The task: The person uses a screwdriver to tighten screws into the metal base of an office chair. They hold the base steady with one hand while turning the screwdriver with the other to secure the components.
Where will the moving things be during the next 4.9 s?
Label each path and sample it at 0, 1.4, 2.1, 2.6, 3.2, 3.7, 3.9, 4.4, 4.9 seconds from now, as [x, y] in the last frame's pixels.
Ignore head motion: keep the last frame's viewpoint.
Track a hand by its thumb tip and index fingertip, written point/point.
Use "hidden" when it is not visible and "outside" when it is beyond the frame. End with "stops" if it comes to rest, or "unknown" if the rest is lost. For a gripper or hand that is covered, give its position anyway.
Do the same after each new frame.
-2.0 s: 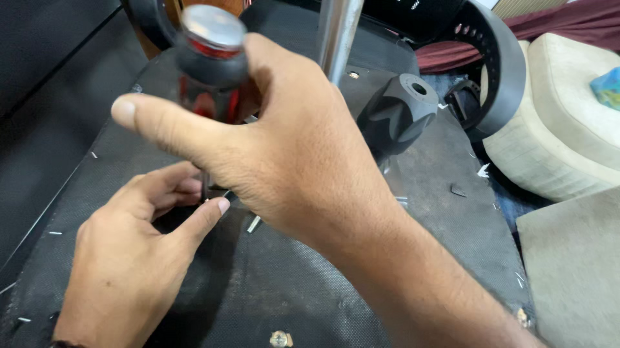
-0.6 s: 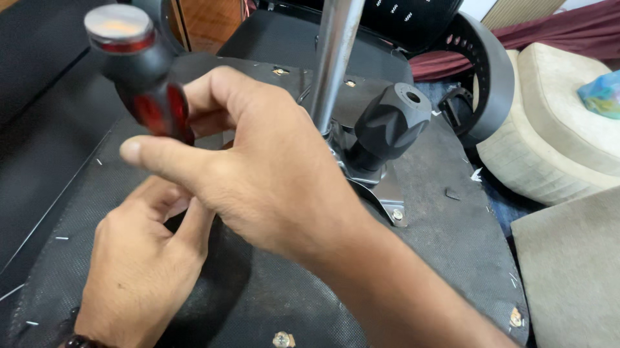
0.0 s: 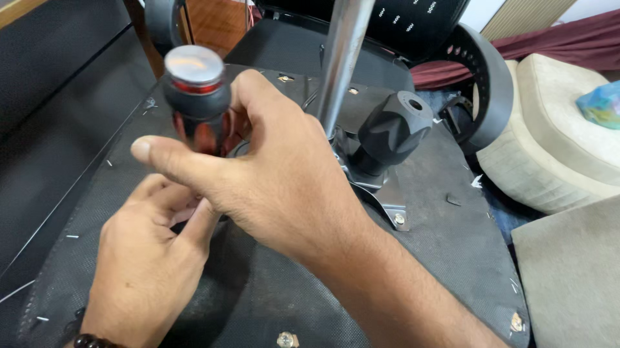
red and black screwdriver: [201, 126] [234, 114] [216, 108] [182, 123] [221, 121] [231, 121] [235, 122] [213, 117] [222, 99]
left hand: [218, 199]/[213, 196] [223, 194]/[214, 188] [223, 188]/[211, 189] [218, 200]/[193, 201] [232, 189]/[216, 191] [232, 189]/[219, 185] [233, 197]/[221, 189] [232, 196]/[216, 189] [220, 194]/[207, 198]
right hand: [167, 163]/[218, 146] [186, 140]/[199, 124] [169, 138]/[197, 135] [143, 148]/[199, 137] [145, 135]/[215, 138] [148, 116]/[226, 135] [142, 124]/[203, 129] [135, 129]/[213, 128] [166, 80]/[187, 67]

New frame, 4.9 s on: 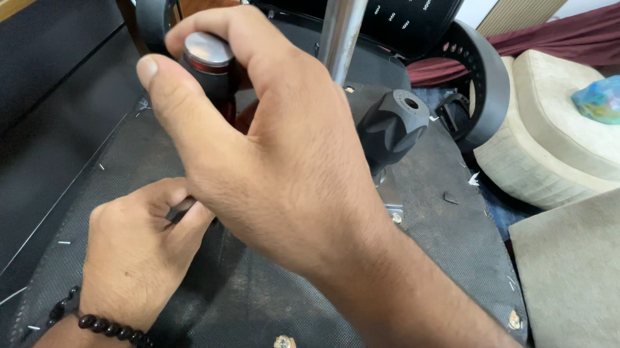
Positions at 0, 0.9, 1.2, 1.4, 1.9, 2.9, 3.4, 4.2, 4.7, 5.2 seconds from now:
red and black screwdriver: [219, 102] [230, 79] [218, 100] [216, 103] [211, 76] [183, 114] [187, 108] [208, 101] [222, 97] [219, 89]
left hand: [217, 195]/[203, 200] [215, 196]/[206, 179] [223, 204]/[213, 186] [220, 209]/[208, 209] [219, 192]/[211, 194] [225, 198]/[203, 218] [225, 196]/[204, 212] [225, 199]/[210, 207] [216, 209]/[213, 206] [215, 209]/[207, 208]
right hand: [163, 83]/[183, 70] [201, 95]/[219, 50] [185, 102]/[204, 67] [175, 104]/[194, 76] [167, 95]/[182, 81] [94, 99]/[122, 91] [69, 84]/[94, 76] [129, 68]/[148, 57] [184, 67]/[199, 51] [160, 68]/[185, 48]

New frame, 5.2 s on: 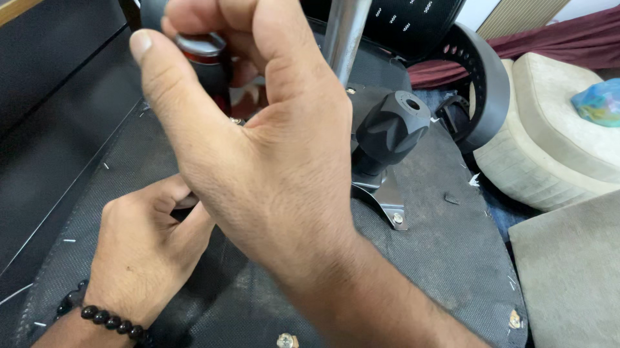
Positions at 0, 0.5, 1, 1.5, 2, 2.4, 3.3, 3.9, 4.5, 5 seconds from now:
red and black screwdriver: [216, 85] [191, 95] [194, 109] [193, 128] [205, 127] [160, 111] [142, 102] [129, 95] [150, 135] [196, 106]
left hand: [213, 209]/[205, 208] [191, 172]/[192, 152] [220, 227]/[214, 224] [227, 181]/[214, 181] [235, 199]/[217, 172] [212, 185]/[200, 181] [199, 197]/[212, 184] [174, 86]/[195, 55] [232, 194]/[214, 163] [248, 191]/[224, 178]
right hand: [156, 62]/[181, 43] [103, 61]/[148, 70] [101, 22]/[156, 83] outside/[151, 88] [196, 24]/[169, 66] [164, 2]/[139, 78] outside/[85, 65] [84, 18]/[84, 92] [91, 34]/[101, 107] [136, 10]/[138, 91]

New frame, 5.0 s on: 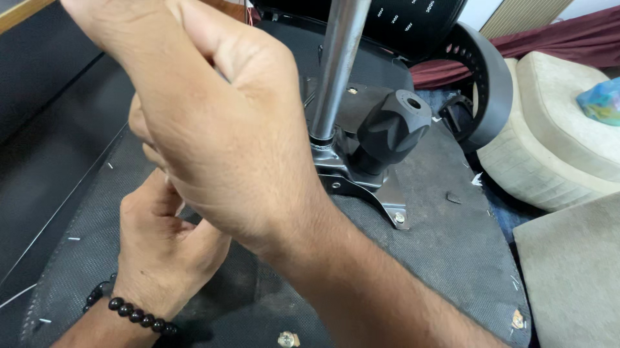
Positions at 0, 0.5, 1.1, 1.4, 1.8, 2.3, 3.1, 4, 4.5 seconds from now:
red and black screwdriver: [182, 111] [229, 79] [212, 59] [218, 58] [145, 67] [127, 63] [200, 163] [197, 104] [196, 71]
left hand: [243, 194]/[219, 181] [235, 194]/[228, 180] [229, 176]/[219, 168] [229, 175]/[220, 161] [226, 193]/[214, 213] [222, 195]/[210, 214] [234, 187]/[228, 198] [160, 84]/[207, 116] [218, 138]/[168, 113]
right hand: [118, 18]/[124, 98] [129, 20]/[162, 108] [153, 32]/[172, 107] [151, 27]/[177, 105] [56, 58]/[143, 75] [170, 33]/[129, 46] outside/[167, 73] outside/[136, 36] [201, 56]/[178, 52]

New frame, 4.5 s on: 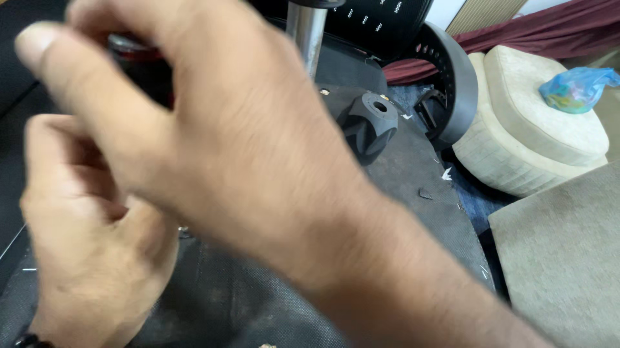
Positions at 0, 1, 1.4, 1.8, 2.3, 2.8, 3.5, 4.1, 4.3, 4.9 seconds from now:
red and black screwdriver: [150, 79] [153, 115] [168, 110] [182, 121] [177, 55] [133, 113] [93, 157] [140, 142] [165, 117] [171, 117]
left hand: [183, 146]/[128, 122] [181, 189]/[163, 164] [182, 235]/[176, 224] [178, 233]/[173, 212] [192, 227]/[176, 217] [170, 226]/[165, 227] [174, 224]/[162, 217] [191, 232]/[170, 231] [198, 216]/[184, 208] [201, 216]/[192, 208]
right hand: [146, 66]/[125, 62] [108, 125]/[113, 51] [127, 102]/[125, 57] [145, 108]/[132, 55] [176, 81]/[138, 27] [85, 140]/[89, 83] [73, 198]/[125, 166] [110, 176]/[175, 153] [132, 146]/[158, 122] [143, 169]/[146, 146]

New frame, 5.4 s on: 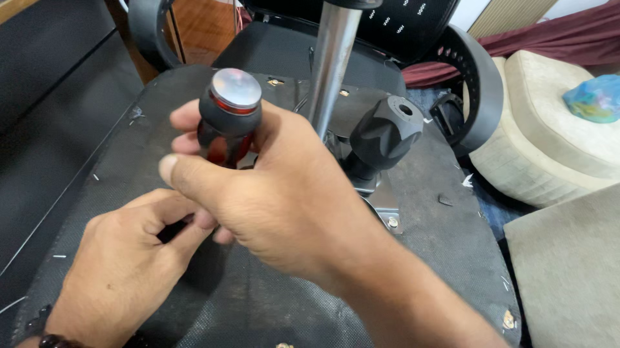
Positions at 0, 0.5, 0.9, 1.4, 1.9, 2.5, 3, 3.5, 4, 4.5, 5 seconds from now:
red and black screwdriver: [225, 143] [221, 151] [232, 152] [218, 137] [241, 127] [239, 147] [215, 130] [200, 139] [212, 126] [237, 124] [209, 126]
left hand: [205, 223]/[202, 217] [214, 220]/[214, 211] [216, 220]/[213, 209] [216, 223]/[211, 195] [173, 195]/[166, 195] [227, 215]/[231, 200] [140, 207]/[150, 202] [159, 155]/[160, 155] [159, 170]/[164, 173] [212, 221]/[204, 212] [204, 226]/[197, 209]
right hand: [162, 162]/[170, 131] [136, 159]/[185, 143] [157, 156]/[206, 146] [182, 176]/[207, 161] [195, 159]/[227, 154] [151, 150]/[197, 141] [189, 175]/[195, 151] [189, 186]/[182, 157] [190, 173]/[200, 152] [212, 156]/[211, 139] [184, 173]/[198, 150]

